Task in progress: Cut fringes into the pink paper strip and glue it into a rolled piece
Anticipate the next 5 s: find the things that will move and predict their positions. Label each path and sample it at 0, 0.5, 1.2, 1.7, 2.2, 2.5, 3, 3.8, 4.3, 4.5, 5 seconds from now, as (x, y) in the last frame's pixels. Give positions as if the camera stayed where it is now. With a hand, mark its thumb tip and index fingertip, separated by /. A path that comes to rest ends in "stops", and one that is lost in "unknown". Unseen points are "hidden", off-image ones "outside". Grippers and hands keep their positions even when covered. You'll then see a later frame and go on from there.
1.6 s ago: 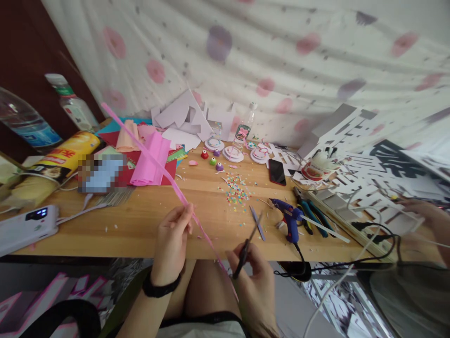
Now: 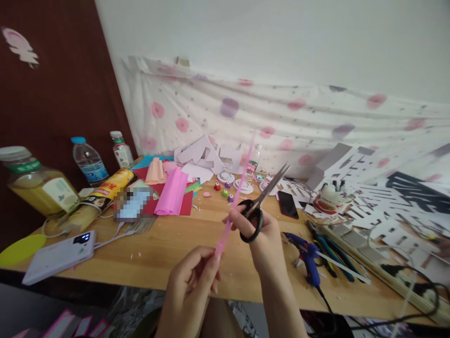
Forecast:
long pink paper strip: (232, 213) (224, 215) (227, 225) (228, 226) (228, 232) (227, 245) (224, 227) (228, 223) (229, 223) (229, 223) (228, 219)
black-handled scissors: (257, 205) (226, 264) (227, 267) (229, 268) (230, 268) (231, 268) (228, 265) (229, 262) (231, 261) stops
left hand: (220, 254)/(223, 266) (220, 251)/(213, 245) (223, 258)/(222, 247) (224, 262)/(223, 252) (227, 261)/(224, 252) (224, 245)/(220, 252) (220, 236)/(220, 245) (227, 237)/(226, 246) (228, 241)/(226, 251) (232, 244)/(228, 254) (226, 223)/(226, 240)
right hand: (229, 209)/(229, 219) (209, 283)/(212, 276) (212, 283)/(226, 296) (212, 282)/(221, 294) (215, 280)/(225, 300) (214, 280)/(232, 301) (208, 290)/(232, 297) (221, 293)/(237, 301) (223, 293)/(238, 298) (229, 290)/(242, 298) (218, 275)/(234, 295)

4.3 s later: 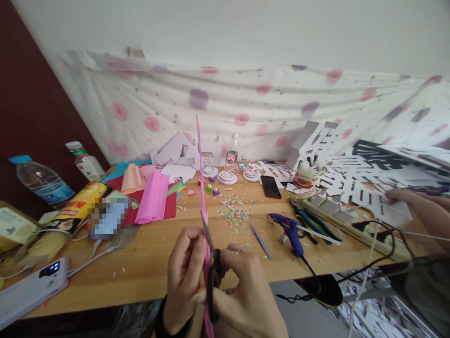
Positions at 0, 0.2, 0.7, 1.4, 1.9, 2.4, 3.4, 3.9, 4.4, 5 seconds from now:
long pink paper strip: (205, 218) (204, 218) (201, 214) (203, 217) (199, 218) (199, 217) (191, 222) stops
black-handled scissors: (212, 254) (212, 254) (212, 252) (211, 248) (209, 246) (206, 244) (198, 248) stops
left hand: (203, 236)/(205, 247) (207, 239)/(206, 249) (198, 219)/(203, 236) (200, 227)/(204, 247) (196, 217)/(200, 233) (192, 224)/(200, 237) (185, 223)/(191, 238) (187, 224)/(192, 238) (190, 225)/(197, 236) (188, 227)/(193, 241)
right hand: (207, 288)/(221, 290) (213, 283)/(225, 288) (196, 273)/(219, 286) (195, 271)/(216, 281) (191, 270)/(216, 284) (185, 271)/(210, 280) (178, 269)/(198, 283) (186, 272)/(202, 284) (181, 272)/(202, 276) (178, 270)/(205, 280)

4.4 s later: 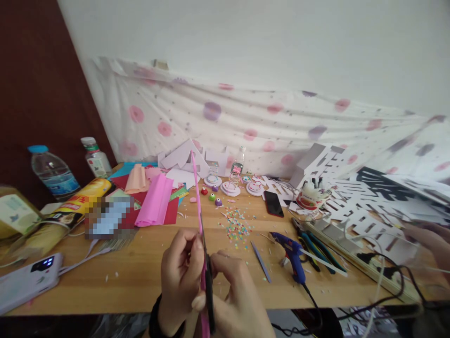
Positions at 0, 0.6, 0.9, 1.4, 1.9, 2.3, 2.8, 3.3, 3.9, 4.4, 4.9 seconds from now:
long pink paper strip: (201, 233) (199, 232) (198, 232) (204, 236) (205, 237) (207, 237) (206, 236) (213, 238) (207, 238) (196, 240) (194, 240)
black-handled scissors: (207, 258) (204, 260) (203, 260) (208, 259) (209, 261) (212, 256) (212, 257) (218, 251) (212, 250) (214, 245) (221, 255)
left hand: (196, 236)/(201, 248) (195, 238)/(197, 253) (193, 237)/(197, 251) (200, 242)/(203, 257) (200, 245)/(203, 259) (206, 250)/(208, 262) (203, 248)/(205, 262) (216, 261)/(213, 268) (211, 256)/(209, 263) (192, 241)/(195, 256) (190, 242)/(194, 255)
right hand: (186, 287)/(203, 292) (181, 283)/(205, 298) (186, 279)/(204, 300) (188, 281)/(207, 300) (187, 280)/(204, 296) (197, 277)/(217, 293) (194, 274)/(219, 296) (197, 266)/(214, 283) (192, 264)/(213, 286) (194, 257)/(205, 283) (188, 279)/(196, 271)

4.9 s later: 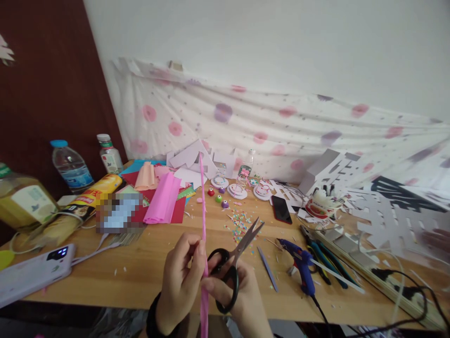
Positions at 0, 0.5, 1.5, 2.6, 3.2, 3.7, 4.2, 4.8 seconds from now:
long pink paper strip: (205, 242) (200, 235) (209, 259) (199, 263) (192, 253) (172, 321) (160, 297) (187, 249)
black-handled scissors: (232, 260) (222, 260) (232, 265) (222, 272) (216, 273) (238, 317) (198, 231) (203, 280)
left hand: (200, 244)/(204, 257) (205, 204)/(197, 198) (181, 230)/(187, 236) (195, 249)/(194, 257) (195, 255)/(194, 262) (165, 298)/(164, 320) (162, 303)/(167, 303) (184, 257)/(189, 270)
right hand: (199, 282)/(206, 274) (208, 261)/(207, 269) (208, 273)/(216, 290) (201, 275)/(202, 289) (191, 282)/(193, 293) (254, 304)/(236, 314) (208, 231)/(199, 233) (196, 286)/(195, 305)

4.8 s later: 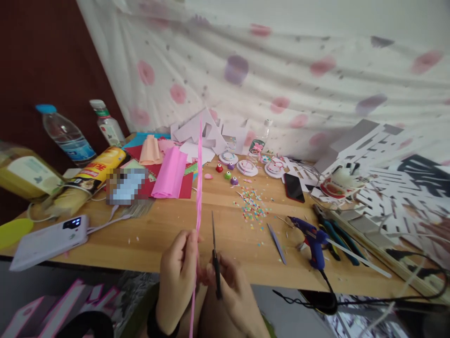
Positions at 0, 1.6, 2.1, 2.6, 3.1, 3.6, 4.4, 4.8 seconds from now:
long pink paper strip: (198, 225) (196, 219) (192, 220) (188, 220) (191, 222) (193, 224) (188, 223) (192, 225)
black-handled scissors: (215, 255) (206, 268) (204, 269) (202, 271) (205, 270) stops
left hand: (194, 234)/(200, 245) (197, 235)/(198, 251) (187, 231)/(193, 245) (186, 235)/(192, 249) (189, 242)/(197, 258) (186, 226)/(190, 243) (184, 233)/(190, 247) (188, 235)/(194, 249)
right hand: (209, 263)/(207, 276) (195, 282)/(217, 300) (198, 286)/(217, 304) (197, 290)/(215, 304) (193, 286)/(215, 301) (197, 283)/(218, 304) (188, 284)/(211, 309) (196, 292)/(208, 304)

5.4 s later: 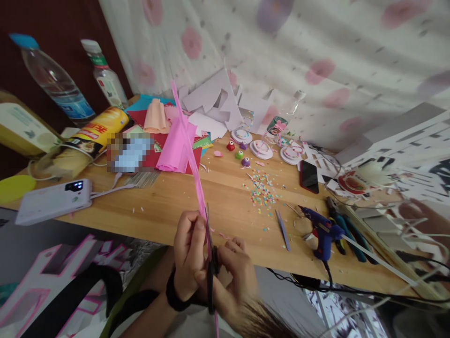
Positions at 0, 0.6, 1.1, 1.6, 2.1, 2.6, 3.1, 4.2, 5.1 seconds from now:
long pink paper strip: (202, 207) (208, 211) (219, 223) (220, 224) (230, 193) (242, 198) (256, 212) (246, 209) (235, 219)
black-handled scissors: (212, 252) (258, 236) (264, 233) (290, 222) (269, 238) (279, 246) (256, 269) (245, 256) (239, 261)
left hand: (199, 217)/(204, 230) (207, 216)/(207, 229) (217, 225)/(217, 237) (217, 218)/(214, 232) (230, 192)/(230, 203) (251, 211)/(246, 210) (255, 228)/(249, 232) (242, 226)/(243, 241) (231, 227)/(232, 240)
right hand: (203, 270)/(213, 276) (226, 238)/(232, 233) (231, 237)/(238, 235) (264, 225)/(269, 227) (240, 246)/(247, 242) (255, 264)/(250, 248) (254, 308)/(234, 272) (225, 274)/(237, 276) (216, 280)/(239, 279)

